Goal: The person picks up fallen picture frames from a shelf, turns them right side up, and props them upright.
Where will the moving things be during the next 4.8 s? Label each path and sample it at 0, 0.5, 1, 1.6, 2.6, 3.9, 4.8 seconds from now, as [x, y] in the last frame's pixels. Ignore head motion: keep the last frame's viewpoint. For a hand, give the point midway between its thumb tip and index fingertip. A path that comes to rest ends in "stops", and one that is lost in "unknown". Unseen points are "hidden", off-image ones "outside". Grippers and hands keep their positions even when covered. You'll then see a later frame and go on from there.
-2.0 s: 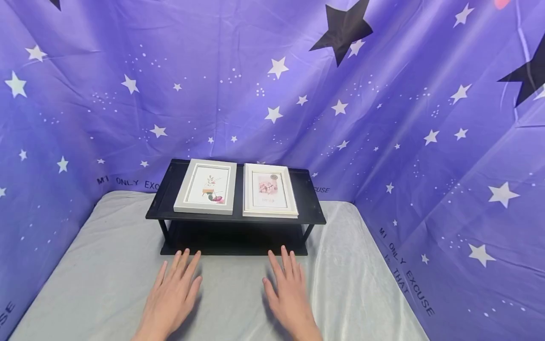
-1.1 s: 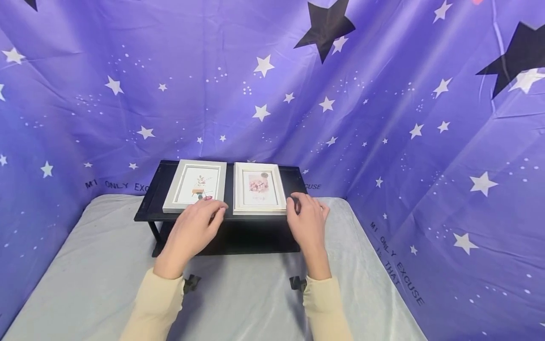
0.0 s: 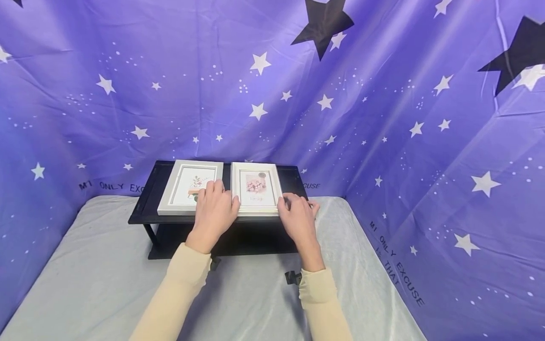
white picture frame with pink flower photo: [256, 188] [256, 188] [259, 179] [267, 169] [268, 172] [271, 174] [277, 164]
left hand: [234, 200] [234, 200] [238, 187] [243, 181] [245, 186] [247, 193] [266, 195]
right hand: [285, 198] [285, 197] [288, 192] [293, 190] [300, 183] [249, 152] [273, 151]

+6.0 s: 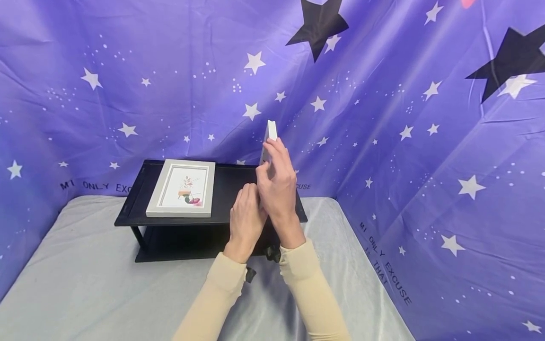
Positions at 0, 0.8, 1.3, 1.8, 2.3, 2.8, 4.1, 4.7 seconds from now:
white picture frame with pink flower photo: [269, 166] [271, 167] [269, 167] [267, 167] [263, 166] [254, 166] stops
left hand: [266, 199] [261, 192] [259, 192] [250, 188] [241, 185] [233, 184] [231, 186] [243, 183]
right hand: [269, 153] [270, 152] [269, 152] [267, 154] [258, 154] [244, 155] [241, 151] [269, 142]

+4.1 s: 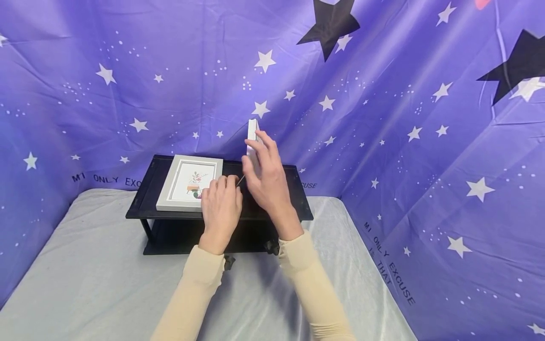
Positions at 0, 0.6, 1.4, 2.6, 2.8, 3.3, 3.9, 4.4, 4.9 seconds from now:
left hand: [240, 183] [252, 180] [262, 189] [253, 178] [251, 170] [249, 164] [247, 161] [246, 160] [244, 164]
right hand: [251, 149] [278, 140] [271, 146] [281, 152] [283, 154] [289, 160] [292, 172] stops

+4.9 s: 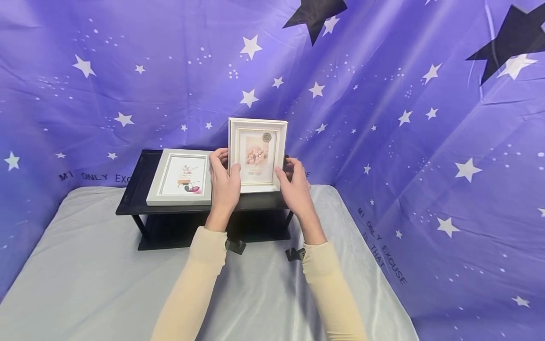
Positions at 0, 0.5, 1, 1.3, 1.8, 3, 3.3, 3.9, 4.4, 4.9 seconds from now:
gray picture frame with plant illustration: [181, 176] [181, 176] [181, 176] [181, 176] [180, 177] [183, 177] [183, 176] [183, 168] [181, 161] [178, 160]
left hand: [234, 156] [218, 157] [174, 167] [153, 173] [153, 181] [154, 180] [152, 181] [153, 175] [153, 171] [150, 171]
right hand: [286, 163] [268, 161] [217, 175] [210, 178] [209, 185] [212, 190] [210, 195] [213, 185] [215, 181] [215, 180]

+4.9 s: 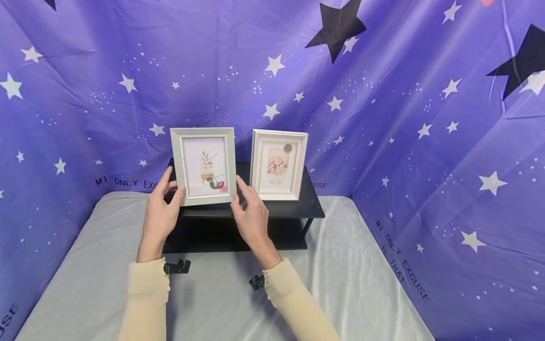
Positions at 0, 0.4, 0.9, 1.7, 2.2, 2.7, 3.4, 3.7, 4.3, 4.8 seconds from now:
gray picture frame with plant illustration: [205, 167] [205, 170] [207, 172] [207, 172] [207, 174] [208, 173] [209, 171] [209, 166] [213, 162] [216, 162]
left hand: [180, 176] [183, 183] [183, 185] [182, 189] [180, 196] [182, 194] [183, 193] [185, 194] [199, 192] [206, 190]
right hand: [239, 186] [239, 189] [241, 190] [197, 162] [172, 153] [173, 154] [176, 150] [179, 143] [191, 144] [202, 141]

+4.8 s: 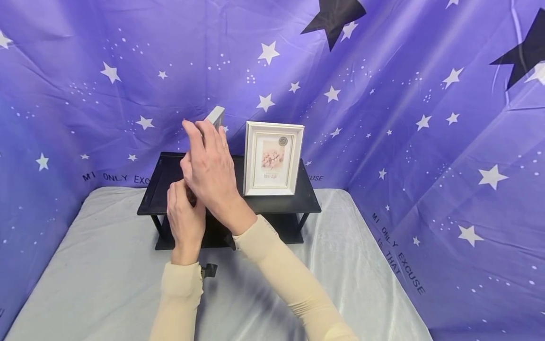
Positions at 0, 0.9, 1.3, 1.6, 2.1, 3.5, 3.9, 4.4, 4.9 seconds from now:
gray picture frame with plant illustration: [208, 157] [208, 158] [209, 158] [209, 158] [206, 158] [190, 157] stops
left hand: [198, 187] [205, 190] [203, 192] [198, 192] [182, 183] [163, 183] [162, 186] [170, 177] [187, 174]
right hand: [191, 135] [195, 147] [197, 148] [197, 148] [192, 149] [160, 152] [155, 150] [192, 117] [199, 117]

